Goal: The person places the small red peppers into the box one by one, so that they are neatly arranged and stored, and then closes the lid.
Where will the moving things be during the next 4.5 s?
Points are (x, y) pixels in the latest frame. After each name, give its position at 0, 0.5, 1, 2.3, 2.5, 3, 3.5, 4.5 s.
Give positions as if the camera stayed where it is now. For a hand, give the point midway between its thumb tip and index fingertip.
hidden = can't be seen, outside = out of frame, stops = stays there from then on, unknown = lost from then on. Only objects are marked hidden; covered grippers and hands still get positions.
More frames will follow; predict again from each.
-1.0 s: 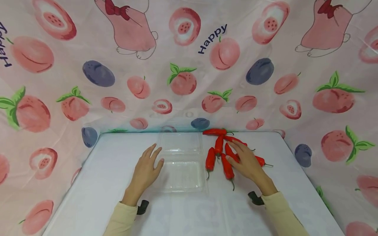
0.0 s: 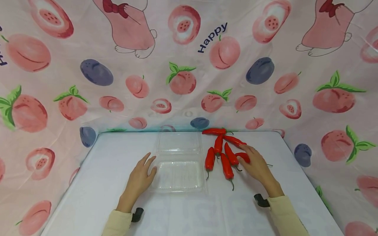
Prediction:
red pepper: (246, 158) (246, 158) (248, 157) (248, 158) (249, 157) (245, 156) (240, 156) (222, 154)
right hand: (240, 152) (244, 153) (246, 156) (248, 158) (248, 156) (244, 154) (236, 153) (217, 152)

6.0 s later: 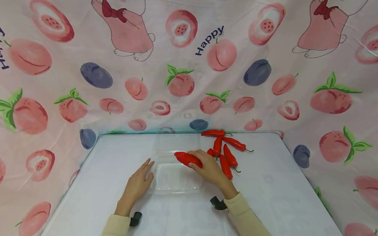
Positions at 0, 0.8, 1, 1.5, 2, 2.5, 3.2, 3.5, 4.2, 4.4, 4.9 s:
red pepper: (190, 159) (179, 168) (177, 170) (173, 173) (173, 177) (173, 181) (173, 183) stops
right hand: (189, 159) (179, 167) (177, 169) (173, 173) (173, 176) (173, 180) (173, 182) (173, 179) (177, 171) (181, 169) (189, 163)

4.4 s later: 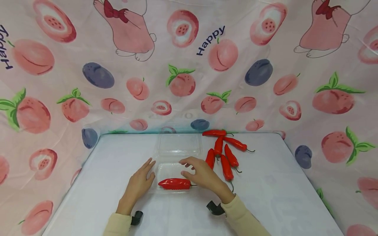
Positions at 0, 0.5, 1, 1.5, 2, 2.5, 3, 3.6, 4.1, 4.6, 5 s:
right hand: (182, 168) (190, 163) (199, 160) (209, 158) (219, 154) (225, 151) (229, 150) (231, 152) (231, 153) stops

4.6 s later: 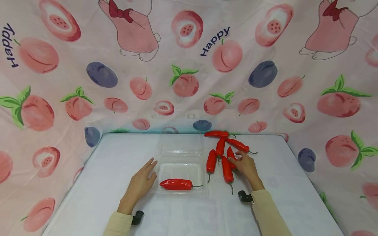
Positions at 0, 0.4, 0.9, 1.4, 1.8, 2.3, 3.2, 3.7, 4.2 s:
curved red pepper: (232, 159) (232, 158) (232, 157) (229, 154) (226, 154) (221, 152) (208, 154) (199, 158) (190, 162)
right hand: (234, 156) (234, 156) (234, 154) (231, 152) (227, 152) (222, 153) (209, 156) (200, 160) (192, 164)

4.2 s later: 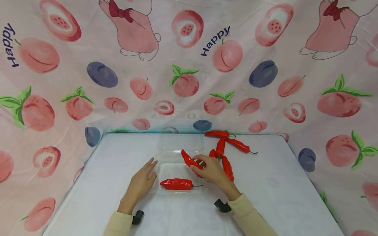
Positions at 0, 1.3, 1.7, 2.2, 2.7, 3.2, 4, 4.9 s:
curved red pepper: (191, 162) (177, 171) (175, 173) stops
right hand: (192, 164) (179, 172) (178, 174) (179, 175) (179, 175) (181, 169) (186, 162) (199, 156)

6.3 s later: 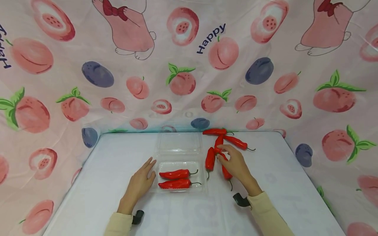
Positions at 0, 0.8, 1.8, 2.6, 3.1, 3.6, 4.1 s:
red pepper: (226, 171) (226, 171) (225, 167) (228, 166) (227, 162) (223, 160) (216, 158)
right hand: (218, 152) (224, 156) (225, 162) (228, 160) (227, 156) (222, 155) (215, 154)

